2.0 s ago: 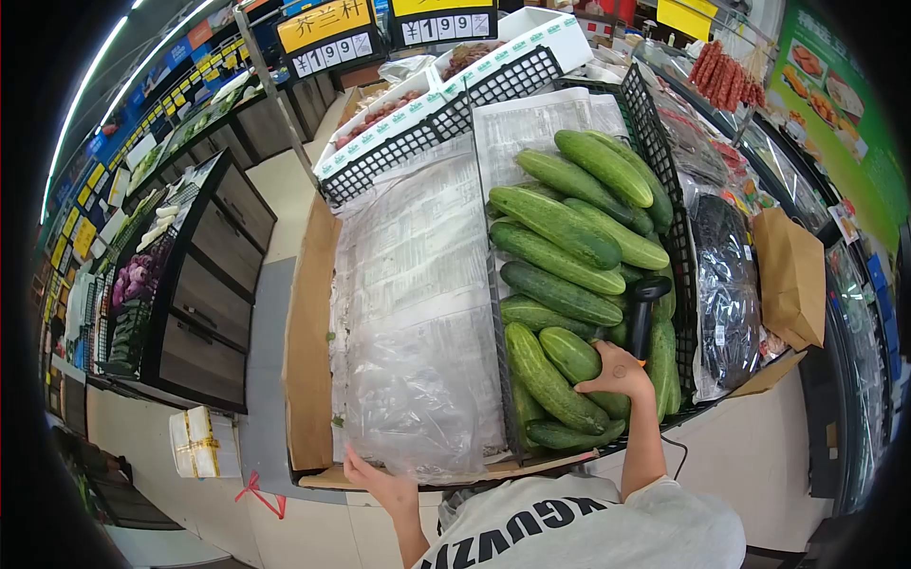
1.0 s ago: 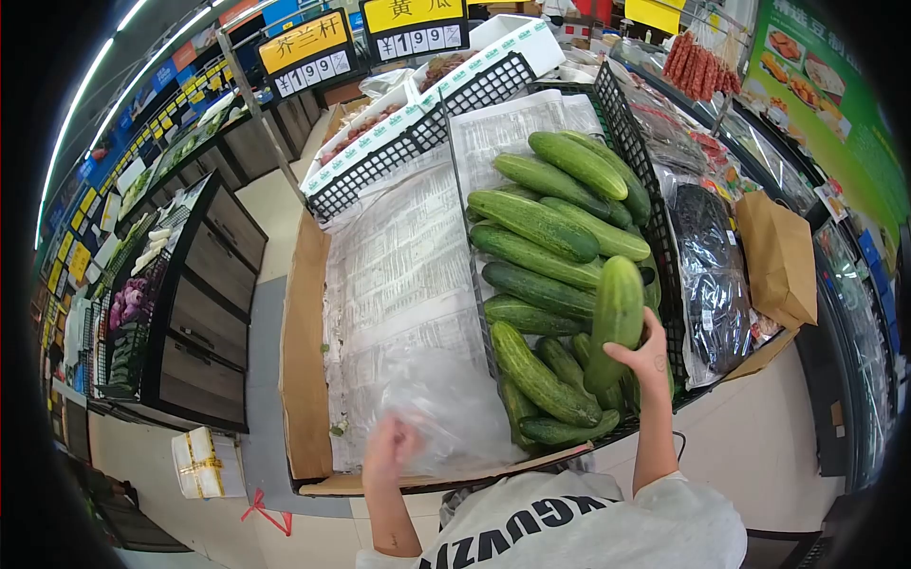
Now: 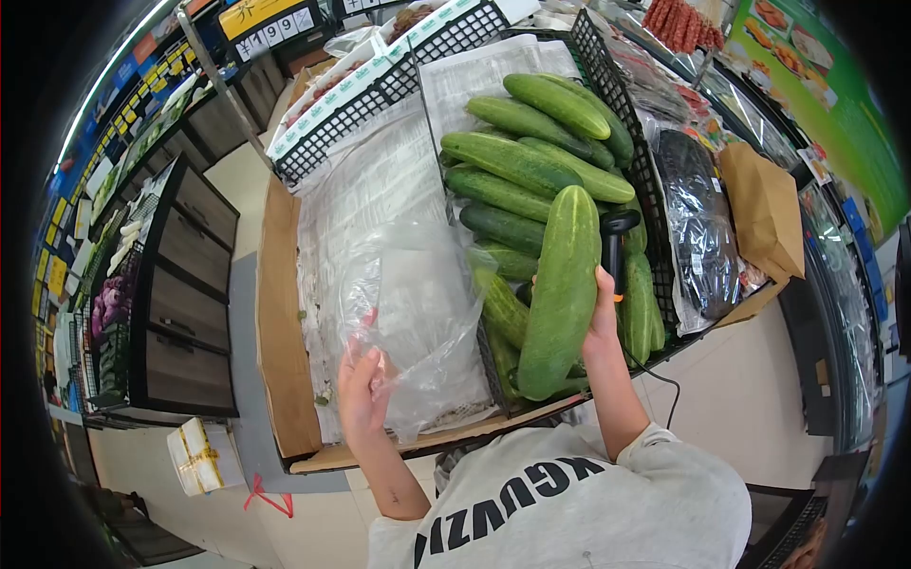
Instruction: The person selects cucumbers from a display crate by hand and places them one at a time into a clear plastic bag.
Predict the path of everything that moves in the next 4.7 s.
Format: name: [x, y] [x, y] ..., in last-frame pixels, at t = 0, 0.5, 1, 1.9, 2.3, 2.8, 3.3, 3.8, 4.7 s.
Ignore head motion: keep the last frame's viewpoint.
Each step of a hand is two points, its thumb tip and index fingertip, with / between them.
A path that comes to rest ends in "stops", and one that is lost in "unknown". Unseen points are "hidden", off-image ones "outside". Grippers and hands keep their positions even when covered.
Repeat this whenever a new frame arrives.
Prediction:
clear plastic bag: [406, 313] [410, 328] [412, 351] [427, 373] [421, 367] [408, 364] [426, 346] [405, 350] [414, 367]
thick green cucumber: [561, 292] [519, 253] [426, 350] [425, 378] [386, 370] [381, 361] [373, 333] [398, 419] [398, 419]
left hand: [373, 349]/[368, 317] [400, 358]/[375, 328] [408, 376]/[382, 355] [379, 342]/[387, 346] [514, 375]/[521, 371] [472, 417]/[440, 391] [476, 424]/[473, 415] [399, 370]/[390, 359] [335, 427]/[366, 415]
right hand: [602, 264]/[554, 259] [533, 277]/[536, 241] [429, 375]/[438, 331] [424, 405]/[428, 363] [388, 383]/[397, 367] [383, 357]/[380, 348] [375, 341]/[371, 313] [461, 293]/[445, 267] [558, 123]/[571, 93]

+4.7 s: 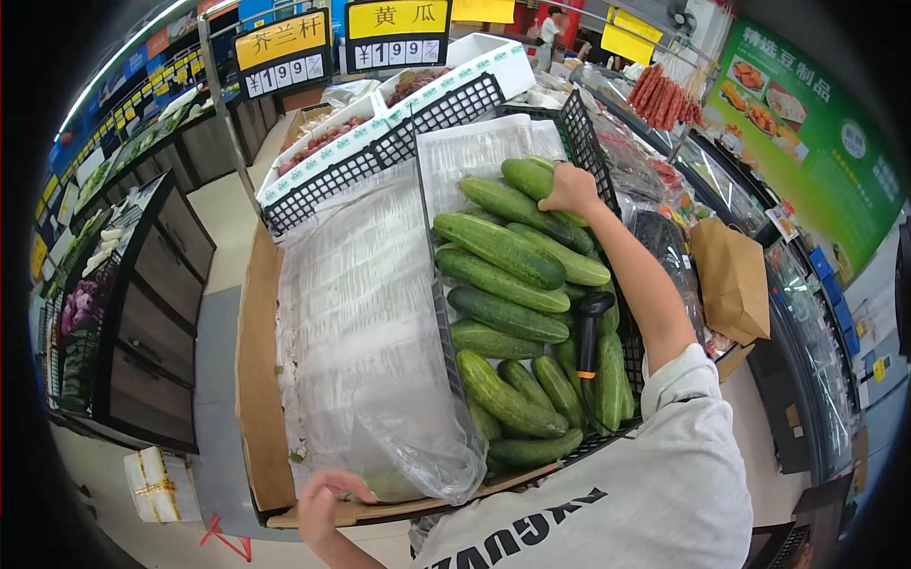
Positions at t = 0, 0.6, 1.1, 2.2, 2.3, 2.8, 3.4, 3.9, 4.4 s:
clear plastic bag: [408, 441] [406, 446] [412, 444] [415, 444] [415, 444] [392, 449] [387, 466] [392, 451] [395, 441]
plump light green cucumber: [545, 188] [620, 311] [540, 364] [582, 389] [586, 391] [453, 384] [449, 412] [440, 403] [468, 402]
left hand: [333, 493]/[360, 482] [334, 404]/[354, 381] [339, 413]/[348, 419] [371, 412]/[364, 386] [371, 412]/[365, 387] [364, 405]/[358, 402] [367, 403]/[364, 409] [341, 395]/[350, 400] [344, 390]/[351, 392]
right hand: [547, 209]/[561, 180] [635, 326]/[609, 309] [572, 390]/[506, 366] [567, 406]/[554, 413] [570, 412]/[562, 418] [445, 447]/[435, 385] [400, 465]/[407, 412] [403, 431]/[413, 393] [428, 431]/[458, 358]

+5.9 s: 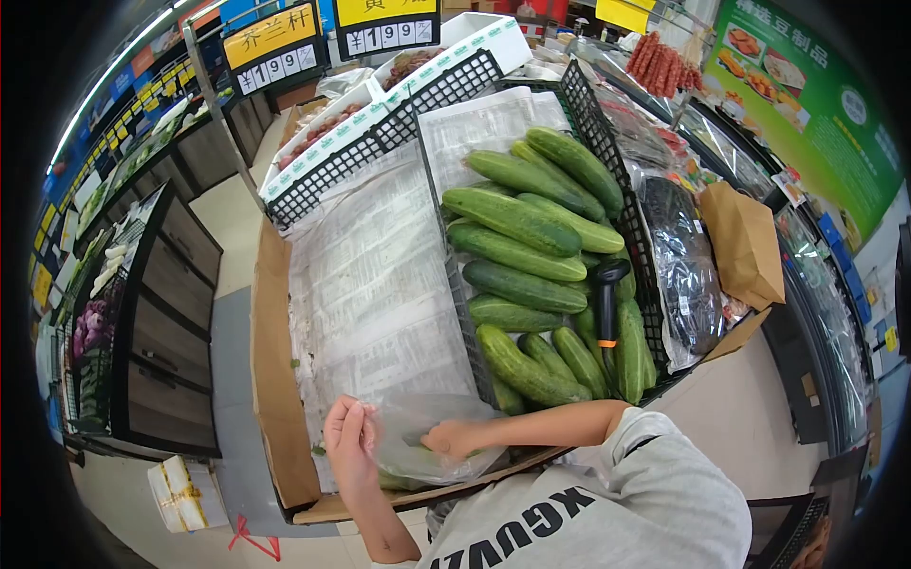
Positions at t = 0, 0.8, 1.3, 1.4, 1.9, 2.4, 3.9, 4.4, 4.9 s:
clear plastic bag: [420, 441] [406, 420] [426, 420] [431, 414] [426, 415] [425, 413] [411, 434] [421, 440] [426, 443]
long green cucumber: [512, 220] [512, 220] [512, 220] [512, 220] [505, 216] [528, 239] [407, 371] [422, 418] [422, 440]
left hand: [354, 404]/[367, 415] [304, 362]/[314, 366] [353, 365]/[365, 371] [362, 368]/[374, 375] [349, 371]/[360, 378] [349, 375]/[356, 392] [320, 388]/[339, 407] [323, 395]/[350, 420] [351, 448]/[376, 464]
right hand: [446, 458]/[433, 446] [443, 422]/[485, 411] [498, 381]/[500, 369] [520, 329]/[519, 318] [517, 245]/[532, 206] [555, 277]/[540, 246] [441, 424]/[429, 369] [460, 450]/[451, 422] [447, 467]/[439, 437]

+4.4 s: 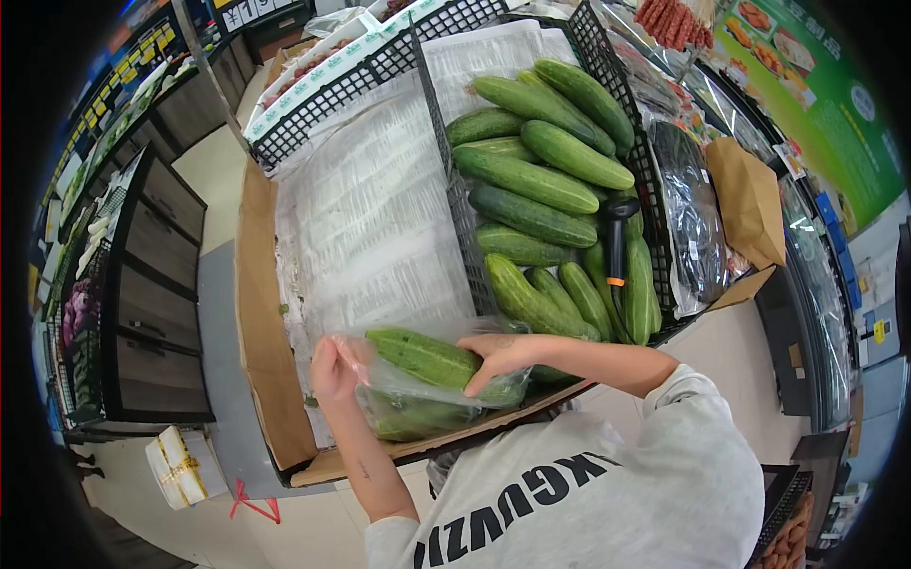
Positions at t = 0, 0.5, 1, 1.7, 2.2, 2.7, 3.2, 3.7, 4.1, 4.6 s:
clear plastic bag: [427, 384] [431, 388] [414, 384] [409, 375] [410, 373] [418, 369] [423, 369] [424, 371] [421, 371] [431, 374]
long green cucumber: [427, 358] [425, 385] [446, 377] stops
dark green cucumber: [534, 216] [534, 216] [534, 216] [534, 216] [534, 216] [522, 213] [527, 218] [555, 247] [580, 275] [546, 252]
left hand: [316, 337]/[347, 365] [352, 397]/[378, 414] [274, 377]/[311, 401] [303, 384]/[333, 409] [306, 369]/[324, 381] [325, 362]/[332, 361] [335, 356]/[341, 356] [342, 355]/[349, 359] [339, 362]/[350, 359] [348, 382]/[362, 387]
right hand: [470, 394]/[456, 363] [453, 413]/[442, 381] [504, 388]/[503, 368] [510, 383]/[519, 370] [522, 356]/[510, 337] [556, 240]/[565, 213] [553, 244]/[564, 211] [578, 301]/[571, 266] [600, 322]/[553, 288] [511, 355]/[496, 272]

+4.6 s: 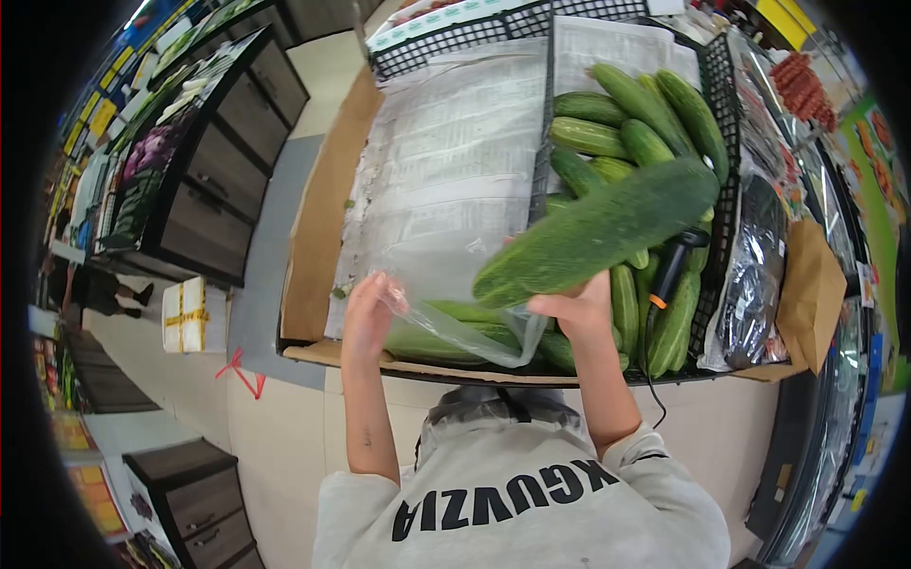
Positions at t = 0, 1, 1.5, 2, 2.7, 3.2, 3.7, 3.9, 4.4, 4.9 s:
clear plastic bag: [455, 310] [446, 317] [441, 322] [462, 303] stops
dark green cucumber: [598, 232] [449, 314] [453, 286] stops
slender striped cucumber: [581, 176] [581, 176] [581, 176] [581, 176] [581, 176] [581, 176] [581, 176] [596, 210] [595, 213] [616, 237]
left hand: [376, 274]/[387, 284] [350, 305]/[352, 335] [341, 288]/[352, 317] [430, 311]/[458, 326] [764, 364]/[772, 324] [633, 231]/[618, 213] [595, 199]/[559, 184] [617, 187]/[571, 173] [625, 198]/[577, 165] [618, 193]/[644, 186]
right hand: [526, 303]/[545, 227] [470, 328]/[476, 308] [492, 335]/[482, 297] [820, 266]/[819, 250] [725, 343]/[693, 299] [813, 372]/[802, 372] unknown

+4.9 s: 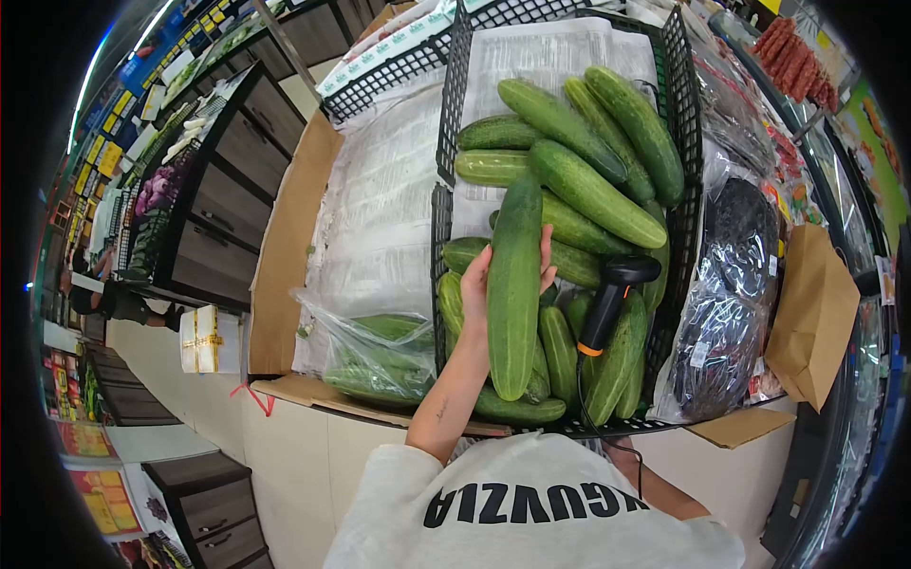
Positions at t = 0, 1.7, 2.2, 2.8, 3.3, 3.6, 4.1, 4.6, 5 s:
slender striped cucumber: [514, 284] [498, 307] [481, 306] [463, 309] [471, 307] [462, 308] [457, 316] [460, 315] [460, 323]
left hand: [486, 244]/[533, 227] [457, 272]/[519, 263] [444, 271]/[511, 255] [429, 280]/[494, 251] [439, 276]/[505, 251] [430, 278]/[496, 252] [421, 287]/[485, 259] [428, 288]/[492, 260] [428, 296]/[492, 270]
right hand: [601, 452]/[596, 448] [607, 461]/[606, 461] [618, 473]/[617, 468] [628, 452]/[616, 458] [645, 441]/[624, 450] [637, 449]/[619, 456] [642, 444]/[622, 449] [651, 443]/[626, 447] [655, 442]/[631, 444]

